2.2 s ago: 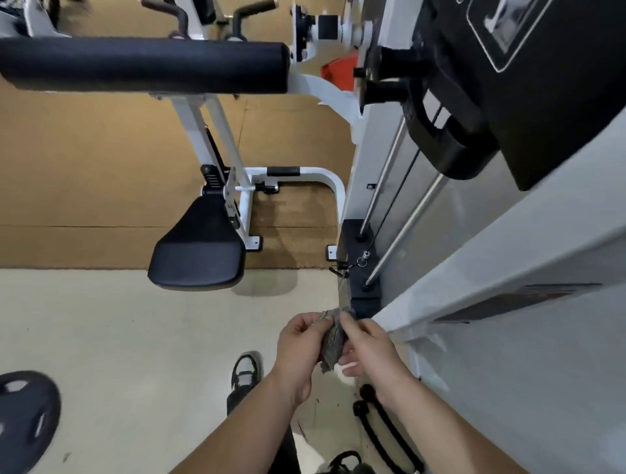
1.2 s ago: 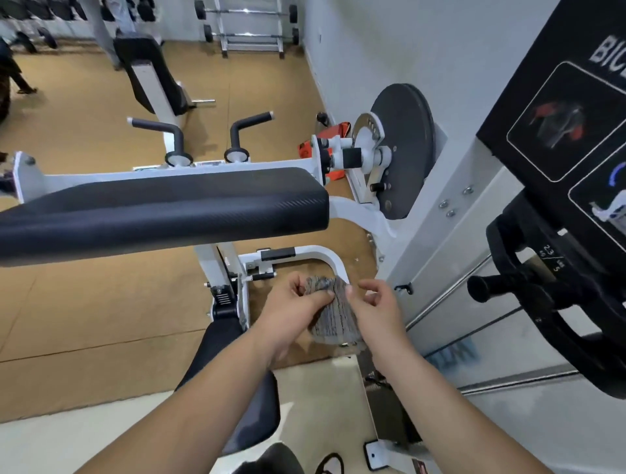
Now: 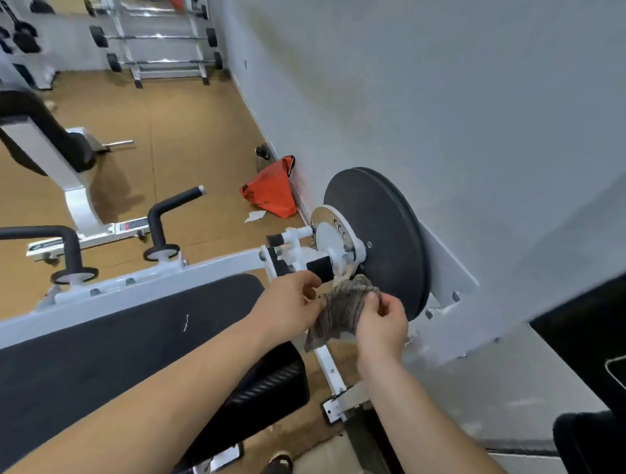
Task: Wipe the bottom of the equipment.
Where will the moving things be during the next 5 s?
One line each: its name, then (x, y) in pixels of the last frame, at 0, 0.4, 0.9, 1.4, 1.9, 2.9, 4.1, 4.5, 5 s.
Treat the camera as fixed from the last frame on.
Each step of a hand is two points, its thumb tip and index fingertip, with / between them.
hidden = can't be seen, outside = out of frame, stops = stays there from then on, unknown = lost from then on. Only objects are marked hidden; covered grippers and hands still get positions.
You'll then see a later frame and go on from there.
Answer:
gray cleaning cloth: (340, 309) (331, 298) (311, 304) (311, 311) (337, 313) (316, 253) (318, 203) (319, 203) (327, 200)
left hand: (324, 298)/(321, 281) (283, 306)/(281, 314) (271, 311)/(260, 287) (269, 311)/(261, 288) (269, 310)/(261, 286) (308, 259)/(320, 230) (319, 207)/(327, 204) (320, 210)/(314, 196) (326, 205)/(325, 193)
right hand: (376, 292)/(370, 294) (325, 309)/(321, 306) (306, 327)/(300, 311) (303, 344)/(301, 320) (344, 322)/(348, 310) (328, 236)/(320, 251) (357, 208)/(375, 201) (367, 204)/(375, 201) (367, 205)/(375, 202)

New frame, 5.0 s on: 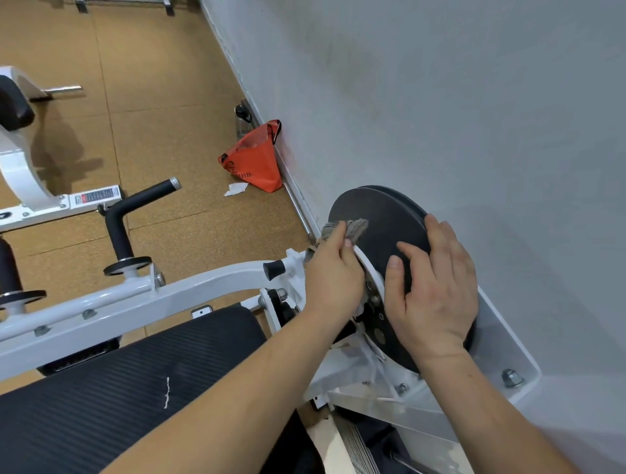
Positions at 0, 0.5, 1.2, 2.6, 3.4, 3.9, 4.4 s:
gray cleaning cloth: (345, 233) (225, 294) (272, 318) (337, 336) (388, 457) outside outside
left hand: (346, 241)/(343, 220) (215, 309)/(220, 275) (274, 335)/(279, 324) (314, 349)/(324, 334) outside outside outside
right hand: (405, 255)/(410, 245) (331, 278)/(327, 265) (338, 282)/(354, 249) (400, 303)/(427, 263) (393, 443)/(380, 438) outside outside

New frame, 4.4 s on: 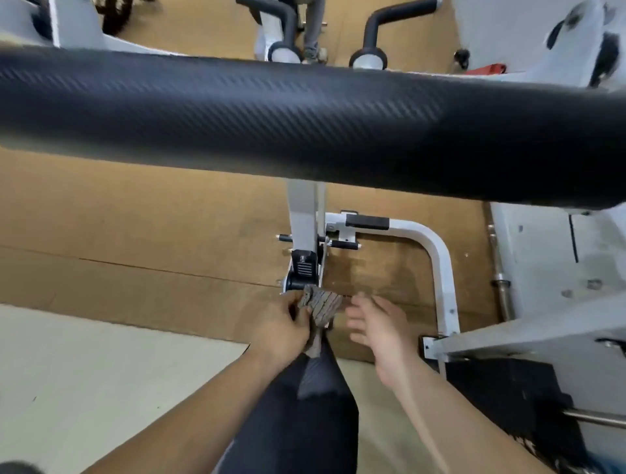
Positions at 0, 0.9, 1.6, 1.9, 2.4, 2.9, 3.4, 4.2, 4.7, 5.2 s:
gray cleaning cloth: (319, 309) (308, 223) (313, 223) (306, 196) (309, 215) (313, 234) (306, 244) (309, 230) (309, 201) (320, 271)
left hand: (306, 306)/(311, 300) (295, 227)/(295, 213) (296, 227)/(306, 215) (294, 206)/(301, 193) (301, 237)/(309, 214) (294, 238)/(320, 230) (282, 240)/(313, 240) (287, 240)/(309, 226) (299, 223)/(304, 195) (305, 281)/(316, 263)
right hand: (357, 294)/(350, 299) (306, 264)/(310, 251) (276, 313)/(284, 289) (277, 312)/(286, 288) (277, 313)/(287, 288) (277, 312)/(286, 289) (278, 312)/(287, 289) (281, 309)/(292, 287) (283, 306)/(307, 280) (327, 290)/(328, 274)

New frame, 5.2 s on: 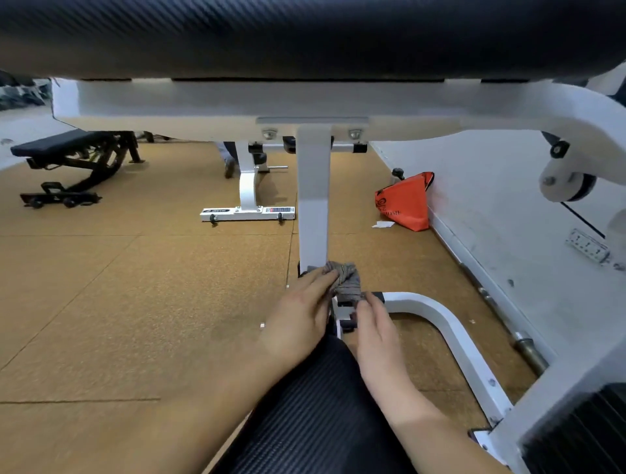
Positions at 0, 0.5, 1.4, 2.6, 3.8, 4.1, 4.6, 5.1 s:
gray cleaning cloth: (342, 281) (364, 310) (342, 226) (328, 220) (321, 192) (339, 283) (347, 310) (342, 330)
left hand: (324, 300)/(336, 270) (335, 322)/(333, 309) (321, 313)/(315, 291) (318, 306)/(302, 289) (335, 315)/(317, 306) (330, 315)/(317, 310) (344, 316)/(329, 315) (339, 319)/(328, 307)
right hand: (357, 299)/(352, 288) (368, 285)/(360, 293) (338, 226)/(330, 218) (325, 235)/(332, 204) (328, 209)/(327, 181) (347, 299)/(337, 274) (346, 320)/(331, 331) (343, 339)/(330, 332)

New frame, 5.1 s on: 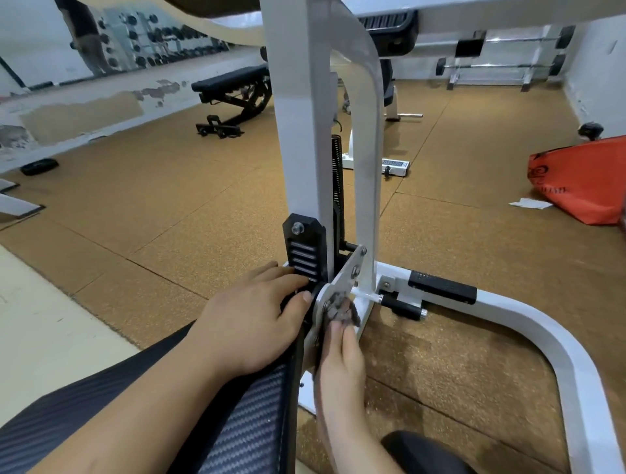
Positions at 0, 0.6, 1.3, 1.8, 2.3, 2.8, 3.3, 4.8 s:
gray cleaning cloth: (339, 308) (359, 243) (368, 251) (332, 327) (363, 351) (360, 339) (331, 368) (341, 346)
left hand: (308, 289)/(314, 271) (301, 283)/(305, 281) (301, 284)/(309, 275) (299, 285)/(303, 287) (301, 286)/(306, 286) (315, 300)/(308, 284) (306, 300)/(314, 283) (337, 310)/(355, 288)
right hand: (332, 319)/(324, 304) (363, 248)/(361, 235) (365, 256)/(363, 248) (324, 345)/(315, 327) (372, 343)/(350, 340) (366, 331)/(344, 330) (341, 363)/(322, 377) (333, 351)/(320, 351)

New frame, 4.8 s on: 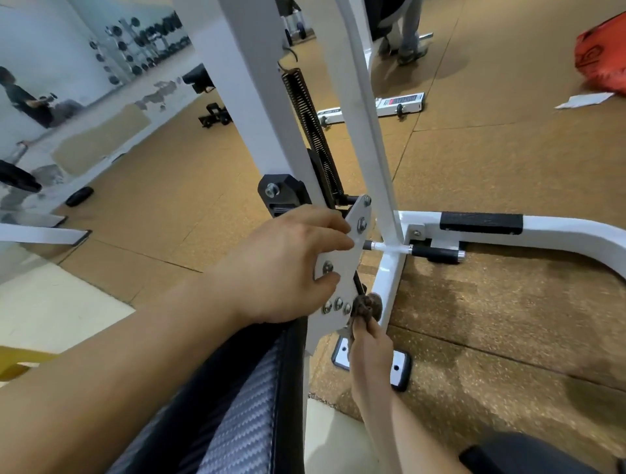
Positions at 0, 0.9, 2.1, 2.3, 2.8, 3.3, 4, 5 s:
gray cleaning cloth: (366, 307) (377, 315) (379, 322) (377, 324) (383, 326) (373, 306) (399, 358) (392, 351)
left hand: (335, 272)/(353, 244) (365, 314)/(371, 281) (374, 302)/(364, 269) (375, 305)/(370, 270) (372, 307)/(369, 272) (371, 301)/(362, 274) (371, 292)/(355, 274) (370, 284)/(354, 274)
right hand: (358, 314)/(345, 316) (366, 313)/(366, 303) (371, 321)/(373, 308) (373, 320)/(373, 310) (370, 319)/(371, 311) (374, 318)/(369, 311) (385, 401)/(379, 378) (379, 344)/(378, 338)

